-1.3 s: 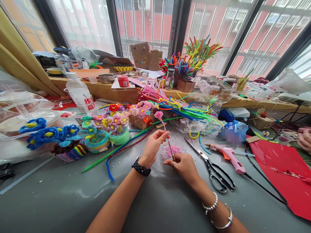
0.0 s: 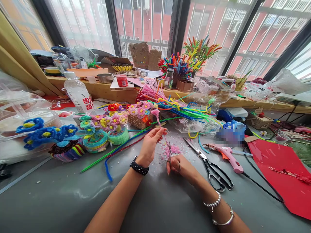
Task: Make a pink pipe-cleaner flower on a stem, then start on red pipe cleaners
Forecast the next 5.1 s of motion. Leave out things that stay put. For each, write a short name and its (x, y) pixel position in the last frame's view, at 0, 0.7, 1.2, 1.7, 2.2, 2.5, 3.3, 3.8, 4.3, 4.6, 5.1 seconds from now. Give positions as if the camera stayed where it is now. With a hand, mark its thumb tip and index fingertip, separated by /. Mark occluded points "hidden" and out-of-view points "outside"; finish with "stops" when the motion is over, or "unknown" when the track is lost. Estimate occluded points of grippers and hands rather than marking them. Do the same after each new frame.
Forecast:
right hand: (171, 159)/(169, 175) (175, 157)/(172, 173) (174, 154)/(173, 170) (162, 163)/(173, 167) (163, 158)/(177, 168) (164, 159)/(174, 167) (161, 163)/(174, 163) (162, 162)/(175, 165) (161, 164)/(175, 166) (161, 165)/(175, 166) (164, 160)/(176, 167)

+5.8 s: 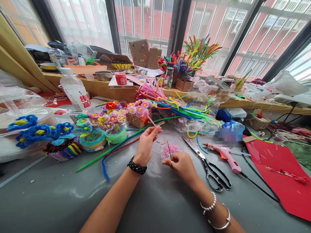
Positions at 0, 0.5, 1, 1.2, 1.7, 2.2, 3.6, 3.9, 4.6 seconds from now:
pink pipe-cleaner flower with stem: (151, 120) (151, 121) (153, 124) (151, 124) (151, 127) (152, 129) (164, 120) (168, 125) (166, 126)
small metal scissors: (170, 153) (173, 151) (176, 149) (176, 149) (176, 148) (179, 148) (180, 146) (177, 147) (176, 147)
left hand: (160, 128)/(160, 130) (163, 130)/(163, 130) (166, 132)/(167, 131) (166, 132)/(167, 131) (166, 132)/(167, 131) (170, 134)/(172, 134) (169, 135)/(170, 135) (173, 141)/(173, 144) (172, 142)/(172, 146)
right hand: (161, 160)/(173, 169) (167, 157)/(170, 168) (170, 154)/(173, 163) (171, 153)/(173, 163) (172, 154)/(171, 162) (177, 150)/(174, 163) (178, 146)/(170, 155) (176, 151)/(167, 158) (174, 150)/(171, 159)

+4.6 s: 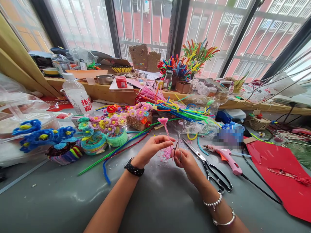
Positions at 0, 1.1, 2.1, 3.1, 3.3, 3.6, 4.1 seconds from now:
pink pipe-cleaner flower with stem: (166, 128) (174, 131) (174, 133) (175, 133) (176, 134) (177, 136) (176, 134)
left hand: (173, 144)/(172, 148) (174, 148)/(172, 150) (174, 148)/(172, 152) (175, 148)/(172, 152) (175, 149)/(173, 154) (176, 153)/(173, 156) (175, 150)/(172, 154)
right hand: (174, 152)/(171, 161) (171, 159)/(169, 164) (175, 157)/(173, 164) (175, 154)/(176, 165) (177, 157)/(173, 164) (174, 155)/(174, 163) (173, 152)/(176, 164)

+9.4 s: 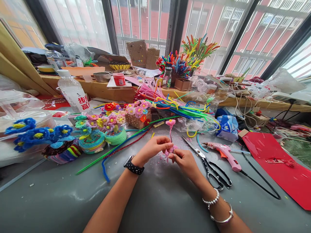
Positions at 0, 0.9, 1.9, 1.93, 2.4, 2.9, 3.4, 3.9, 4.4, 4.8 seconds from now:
pink pipe-cleaner flower with stem: (171, 130) (173, 133) (174, 133) (174, 133) (175, 133) (173, 132) (174, 130) (166, 125) (159, 123) (167, 126)
left hand: (174, 146)/(170, 149) (175, 148)/(173, 152) (175, 149)/(172, 153) (175, 149)/(172, 153) (176, 148)/(173, 151) (174, 147)/(174, 149) (173, 144)/(174, 149) (171, 139)/(169, 143) (167, 133)/(166, 137) (173, 141)/(168, 144)
right hand: (167, 153)/(174, 163) (171, 153)/(172, 163) (171, 151)/(174, 161) (171, 152)/(174, 162) (172, 150)/(175, 161) (173, 148)/(177, 159) (174, 152)/(173, 161) (182, 149)/(172, 163) (180, 148)/(172, 164) (172, 150)/(176, 162)

